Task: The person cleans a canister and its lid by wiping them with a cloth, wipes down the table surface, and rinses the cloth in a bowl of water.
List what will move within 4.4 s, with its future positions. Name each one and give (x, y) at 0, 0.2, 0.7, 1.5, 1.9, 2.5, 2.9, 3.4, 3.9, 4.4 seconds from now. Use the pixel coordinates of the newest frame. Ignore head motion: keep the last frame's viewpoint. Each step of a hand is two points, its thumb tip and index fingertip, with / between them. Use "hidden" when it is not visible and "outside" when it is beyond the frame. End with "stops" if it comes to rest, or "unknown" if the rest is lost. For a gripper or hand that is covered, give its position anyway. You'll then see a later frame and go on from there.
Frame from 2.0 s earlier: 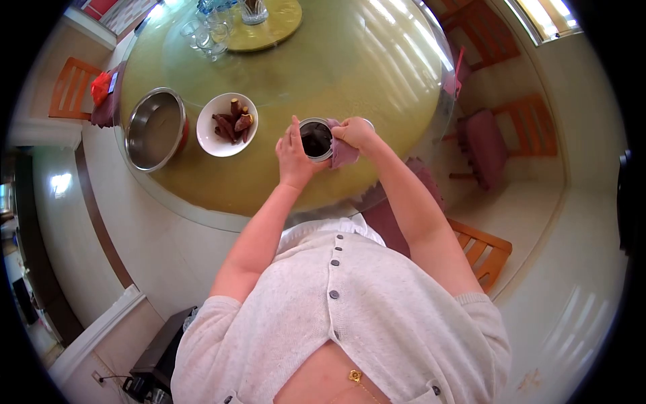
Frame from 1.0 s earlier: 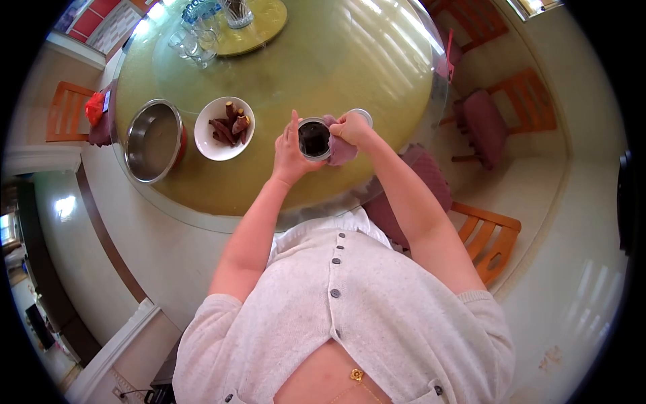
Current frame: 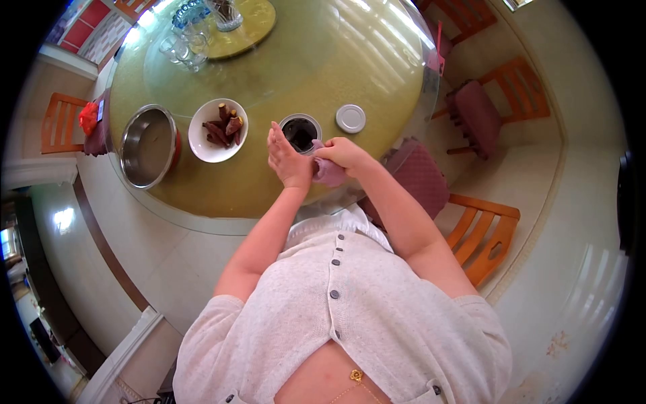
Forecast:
pink cloth: (327, 170) (336, 175) (327, 159) (302, 168) (293, 155) (316, 140) (299, 146) (314, 147) (327, 148) (326, 150)
left hand: (317, 146)/(270, 124) (315, 165)/(268, 127) (305, 161)/(279, 112) (306, 153)/(281, 122) (306, 156)/(280, 123) (309, 153)/(281, 121) (306, 152)/(276, 123) (312, 153)/(280, 123) unknown
right hand: (318, 152)/(318, 153) (331, 155)/(332, 157) (329, 143)/(328, 139) (312, 168)/(302, 158) (305, 159)/(299, 154) (325, 145)/(322, 141) (305, 158)/(301, 154) (322, 148)/(316, 144) (317, 111)/(314, 114) (316, 125)/(318, 128)

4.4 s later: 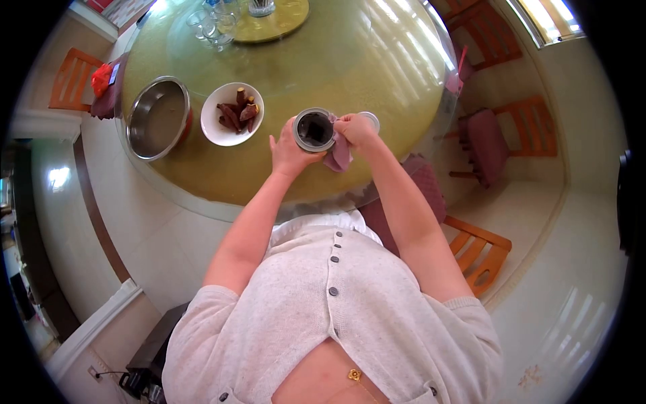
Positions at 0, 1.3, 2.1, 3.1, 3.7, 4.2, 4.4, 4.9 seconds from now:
white metal canister: (315, 131) (316, 125) (311, 129) (316, 137) (319, 134) (296, 122) (294, 115) (310, 114)
round silver lid: (370, 121) (370, 121) (310, 119) (316, 123) (320, 121) (286, 90) (283, 83) (314, 83)
pink cloth: (339, 154) (327, 169) (325, 172) (325, 172) (325, 172) (321, 175) (326, 171) (348, 113)
left hand: (326, 151)/(300, 117) (324, 144)/(299, 113) (322, 147)/(300, 110) (305, 126)/(302, 114) (310, 122)/(301, 110) (301, 121)/(278, 95) (297, 115)/(273, 88) (324, 119)/(291, 78)
right hand: (332, 127)/(333, 130) (335, 171)/(339, 156) (312, 142)/(305, 103) (331, 108)/(332, 96) (332, 102)/(329, 98) (325, 174)/(331, 146) (327, 175)/(318, 164) (330, 102)/(329, 87)

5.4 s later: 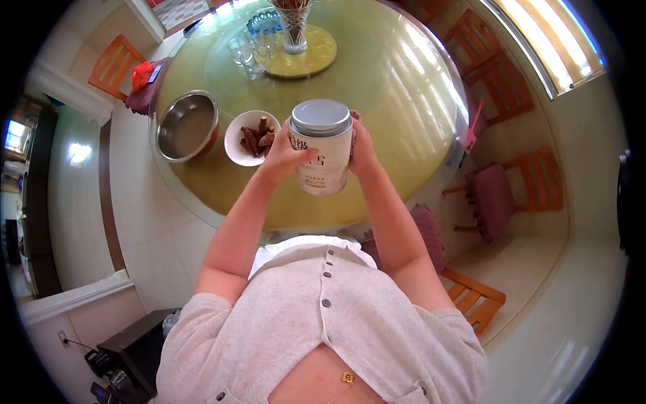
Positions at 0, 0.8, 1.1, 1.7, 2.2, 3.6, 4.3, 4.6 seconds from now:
white metal canister: (322, 157) (311, 126) (314, 144) (305, 130) (294, 63) (296, 54) stops
round silver lid: (321, 116) (308, 94) (322, 121) (311, 109) (295, 45) (295, 40) stops
pink cloth: (353, 136) (317, 174) (363, 137) (263, 111) (301, 113) (237, 165) (205, 165) (199, 161)
left hand: (318, 153)/(313, 117) (319, 125)/(283, 92) (325, 152)/(297, 109) (309, 133)/(288, 104) (305, 62)/(280, 41) (267, 184)/(261, 177) (230, 178)/(227, 168) (235, 160)/(240, 162)
right hand: (351, 113)/(340, 112) (324, 156)/(310, 156) (365, 129)/(361, 122) (291, 133)/(284, 120) (325, 137)/(320, 137) (274, 165)/(260, 175) (270, 152)/(268, 153) (277, 158)/(275, 155)

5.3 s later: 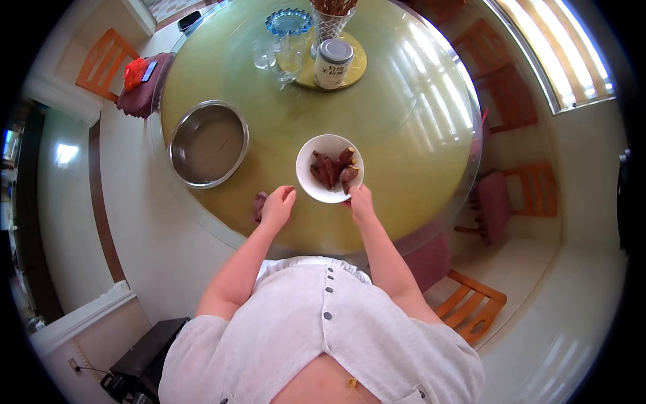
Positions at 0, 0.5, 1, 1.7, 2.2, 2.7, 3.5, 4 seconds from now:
pink cloth: (260, 206) (268, 200) (270, 190) (291, 202) (208, 188) (184, 154) (181, 153) (188, 144)
white bowl of sweet potatoes: (330, 169) (329, 119) (314, 102) stops
left hand: (295, 194)/(295, 190) (286, 218)/(278, 198) (272, 201)/(275, 197) (289, 191)/(291, 191) (233, 168)/(233, 177) (196, 149)/(186, 149) (205, 147)/(213, 146) (209, 148)/(212, 143)
right hand: (350, 187)/(345, 183) (348, 137)/(344, 135) (330, 122)/(325, 125) (302, 190)/(301, 190) (263, 153)/(257, 158) (217, 129)/(220, 121) (191, 153)/(199, 151) (200, 143)/(200, 142)

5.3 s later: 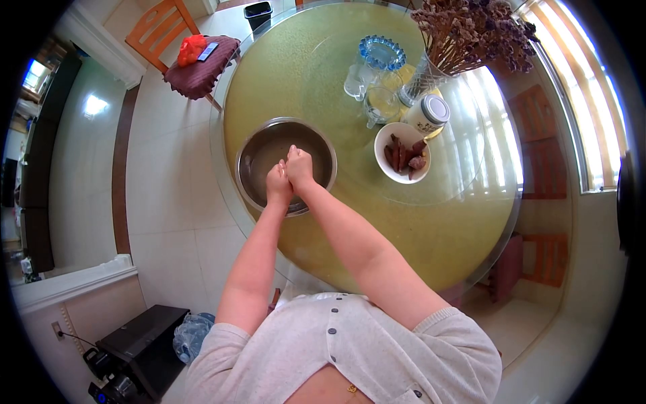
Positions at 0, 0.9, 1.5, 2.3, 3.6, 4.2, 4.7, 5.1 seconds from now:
pink cloth: (288, 165) (320, 205) (363, 251) (373, 243) (325, 222) (377, 286) (437, 273) (389, 263)
left hand: (282, 160)/(290, 172) (311, 209)/(303, 193) (339, 254)/(337, 248) (344, 246)/(340, 239) (323, 243)/(316, 227) (352, 273)/(348, 263) (385, 284)/(384, 265) (389, 283)/(390, 261)
right hand: (292, 146)/(286, 159) (342, 184)/(332, 196) (391, 238)/(392, 225) (406, 238)/(406, 236) (313, 250)/(305, 226) (375, 310)/(367, 299) (415, 282)/(429, 266) (374, 282)/(373, 261)

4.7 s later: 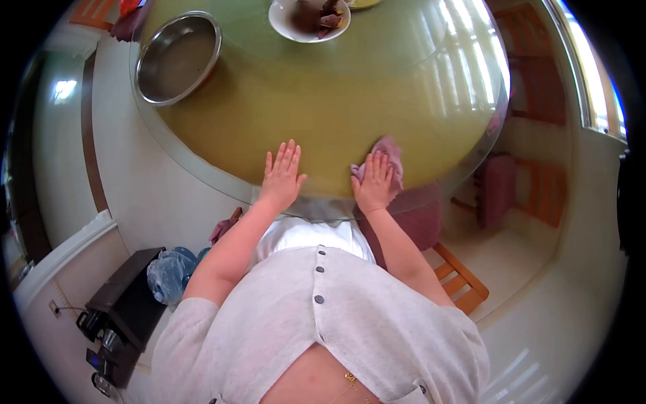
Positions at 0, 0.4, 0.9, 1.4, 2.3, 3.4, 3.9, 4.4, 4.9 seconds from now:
pink cloth: (384, 166) (309, 148) (291, 154) (362, 107) (307, 102) (291, 129) (290, 146) (298, 97) (275, 178)
left hand: (302, 174)/(297, 148) (311, 174)/(308, 144) (302, 193)/(292, 164) (360, 136)/(364, 110) (312, 126)/(303, 101) (299, 142)/(288, 116) (275, 145)/(276, 138) (255, 167)/(269, 177) (262, 184)/(279, 191)
right hand: (354, 177)/(371, 155) (293, 174)/(287, 145) (284, 199)/(275, 170) (338, 128)/(343, 100) (293, 130)/(288, 106) (295, 138)/(294, 112) (274, 176)/(275, 139) (297, 84)/(300, 68) (289, 190)/(275, 180)

